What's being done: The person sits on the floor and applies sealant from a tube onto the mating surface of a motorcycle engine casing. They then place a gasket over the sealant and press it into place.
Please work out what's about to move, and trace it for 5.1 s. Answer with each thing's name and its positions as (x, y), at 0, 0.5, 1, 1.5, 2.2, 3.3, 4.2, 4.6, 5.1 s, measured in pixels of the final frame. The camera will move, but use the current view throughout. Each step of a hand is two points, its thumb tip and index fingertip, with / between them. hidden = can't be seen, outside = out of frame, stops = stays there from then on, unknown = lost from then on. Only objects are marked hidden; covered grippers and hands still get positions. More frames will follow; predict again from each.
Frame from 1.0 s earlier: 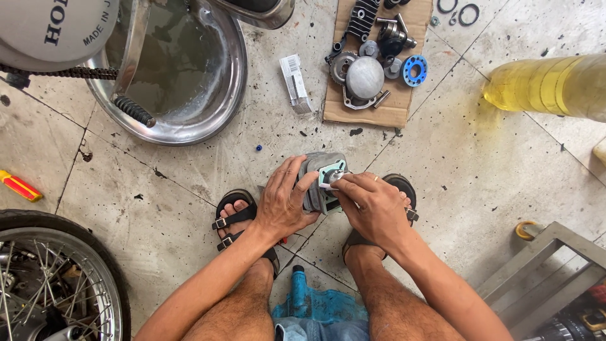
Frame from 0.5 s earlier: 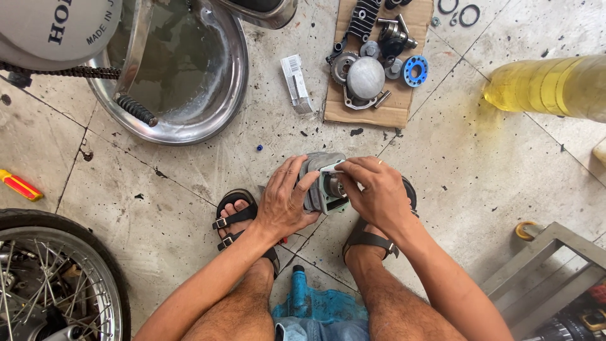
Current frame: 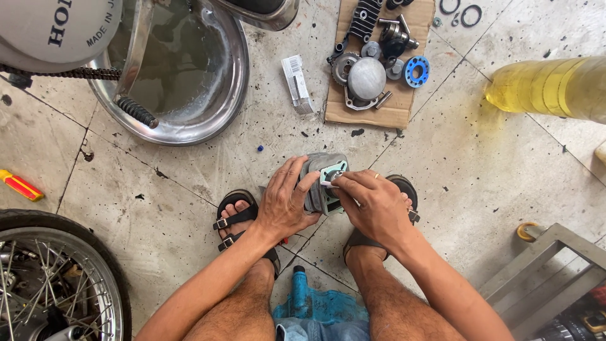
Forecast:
finned engine cylinder with green gasket and piston: (323, 183) (327, 183) (329, 183) (326, 181) (324, 181) (323, 183) (344, 173) (339, 172) (338, 172)
small white sealant tube: (330, 184) (373, 144) (409, 153) stops
steel piston pin: (383, 100) (383, 100) (383, 100) (383, 100) (383, 100) (383, 100) (369, 183) (362, 179) (362, 182)
left hand: (315, 203)/(319, 170) (316, 204)/(320, 169) (315, 203)/(319, 167) (311, 203)/(314, 167) (310, 203)/(313, 166) (308, 205)/(313, 168) (337, 200)/(331, 137) (338, 199)/(324, 142) (336, 197)/(327, 152)
right hand: (339, 188)/(335, 183) (379, 151)/(381, 138) (395, 181)/(391, 167) (359, 203)/(348, 194) (356, 202)/(348, 193) (375, 169)/(367, 162) (378, 192)/(379, 183) (370, 190)/(372, 188) (367, 196)/(363, 183)

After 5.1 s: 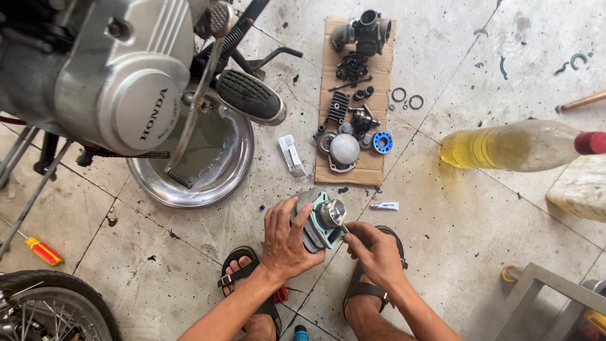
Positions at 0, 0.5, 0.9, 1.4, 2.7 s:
finned engine cylinder with green gasket and piston: (321, 221) (321, 222) (299, 238) (210, 282) (189, 275)
left hand: (322, 244)/(310, 204) (324, 246)/(312, 205) (294, 267)/(288, 215) (213, 317)/(165, 253) outside
right hand: (347, 240)/(343, 230) (348, 244)/(345, 211) (329, 270)/(315, 232) (251, 288)/(234, 253) (222, 289)/(196, 266)

